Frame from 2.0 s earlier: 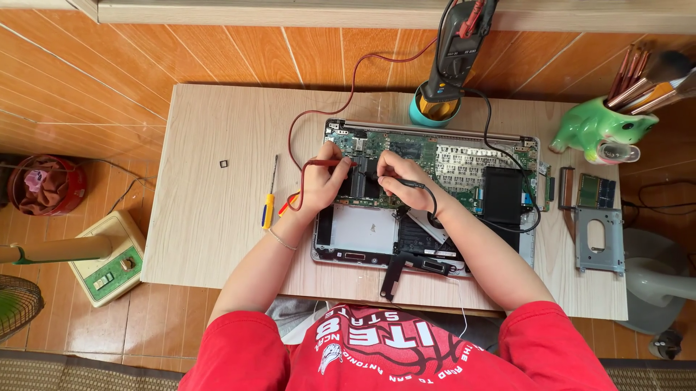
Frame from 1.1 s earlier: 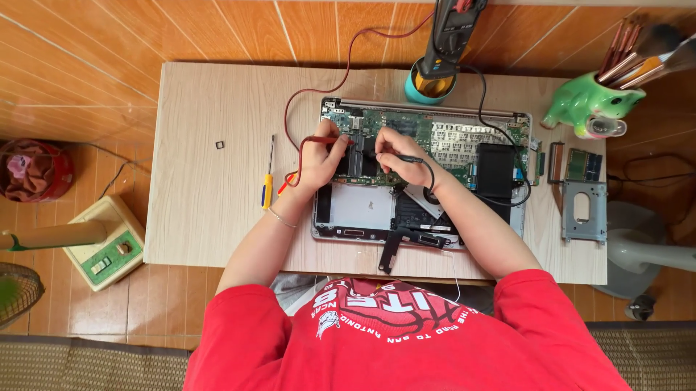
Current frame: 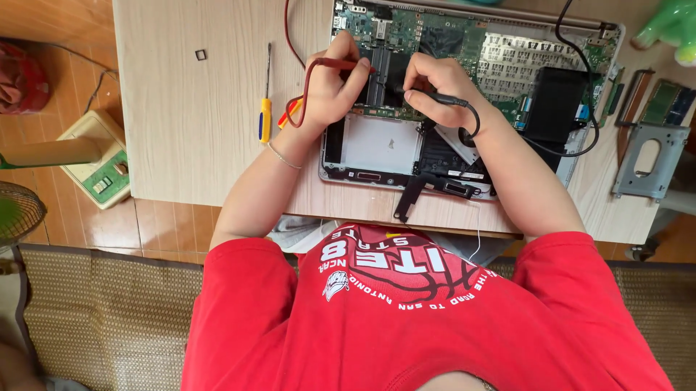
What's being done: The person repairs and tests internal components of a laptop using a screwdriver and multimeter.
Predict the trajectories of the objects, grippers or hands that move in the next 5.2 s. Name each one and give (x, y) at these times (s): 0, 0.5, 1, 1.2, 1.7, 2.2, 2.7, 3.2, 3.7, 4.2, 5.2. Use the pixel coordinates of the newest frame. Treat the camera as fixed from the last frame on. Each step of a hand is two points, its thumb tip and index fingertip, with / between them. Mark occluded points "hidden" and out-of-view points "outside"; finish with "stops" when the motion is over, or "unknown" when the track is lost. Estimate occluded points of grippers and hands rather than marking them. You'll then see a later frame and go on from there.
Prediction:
left hand: (363, 60)/(352, 62) (367, 61)/(356, 64) (370, 63)/(358, 64) (369, 63)/(359, 63) (362, 67)/(351, 71) (366, 72)/(354, 74) (364, 69)/(354, 72) (365, 69)/(355, 72) (367, 69)/(358, 72) (363, 69)/(353, 71) (365, 74)/(353, 76)
right hand: (410, 98)/(414, 89) (409, 100)/(411, 91) (409, 101)/(410, 91) (408, 102)/(410, 91) (412, 110)/(415, 101) (409, 112)/(411, 103) stops

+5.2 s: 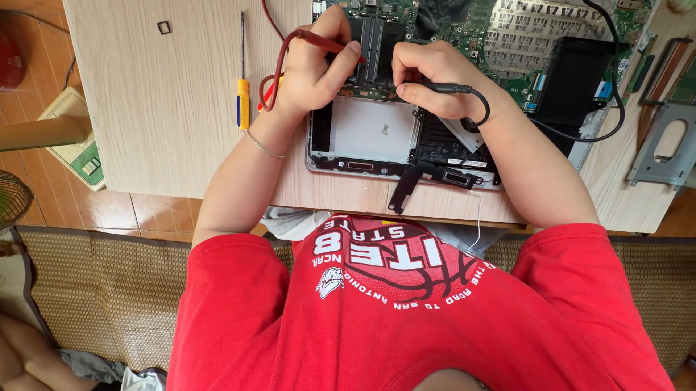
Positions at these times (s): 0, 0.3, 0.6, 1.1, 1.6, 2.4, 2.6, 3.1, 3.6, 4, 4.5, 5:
red multimeter probe: (327, 45) (330, 38) (334, 40) (336, 39) (336, 39) (336, 47) (336, 49) (342, 50) (344, 47) (342, 42) (338, 43) (327, 29)
black multimeter probe: (439, 87) (439, 87) (441, 86) (439, 85) (439, 86) (445, 78) (445, 79) (442, 83) (441, 83) (452, 75) (553, 57) (687, 108)
right hand: (403, 94)/(406, 83) (404, 94)/(405, 82) (406, 93)/(406, 81) (405, 92)/(406, 80) (406, 93)/(406, 81) (409, 85)/(411, 81) (407, 87)/(410, 83) (405, 90)/(408, 83) (405, 90)/(407, 82) (411, 85)/(415, 79) (523, 63)/(534, 49) (648, 105)/(661, 95)

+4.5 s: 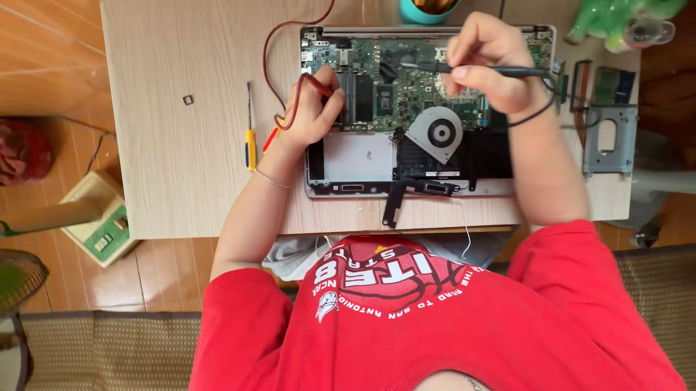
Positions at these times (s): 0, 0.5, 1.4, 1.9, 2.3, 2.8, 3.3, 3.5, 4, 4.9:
red multimeter probe: (321, 88) (311, 79) (355, 39) (358, 45) (358, 43) (343, 32) (375, 64) stops
black multimeter probe: (478, 70) (600, 95) (486, 48) (485, 52) (481, 53) (483, 55) (475, 78) (474, 79) (476, 77) (469, 72)
left hand: (340, 92)/(331, 95) (334, 85)/(326, 87) (380, 32)/(373, 35) (381, 36)/(375, 38) (381, 35)/(375, 36) (367, 23)/(359, 27) (404, 48)/(385, 54) stops
right hand: (458, 77)/(464, 67) (570, 98)/(577, 90) (472, 44)/(477, 37) (470, 48)/(478, 44) (467, 50)/(475, 46) (469, 56)/(473, 49) (452, 81)/(454, 76) (450, 82)/(451, 79) (448, 81)/(448, 76) (447, 77)/(447, 73)

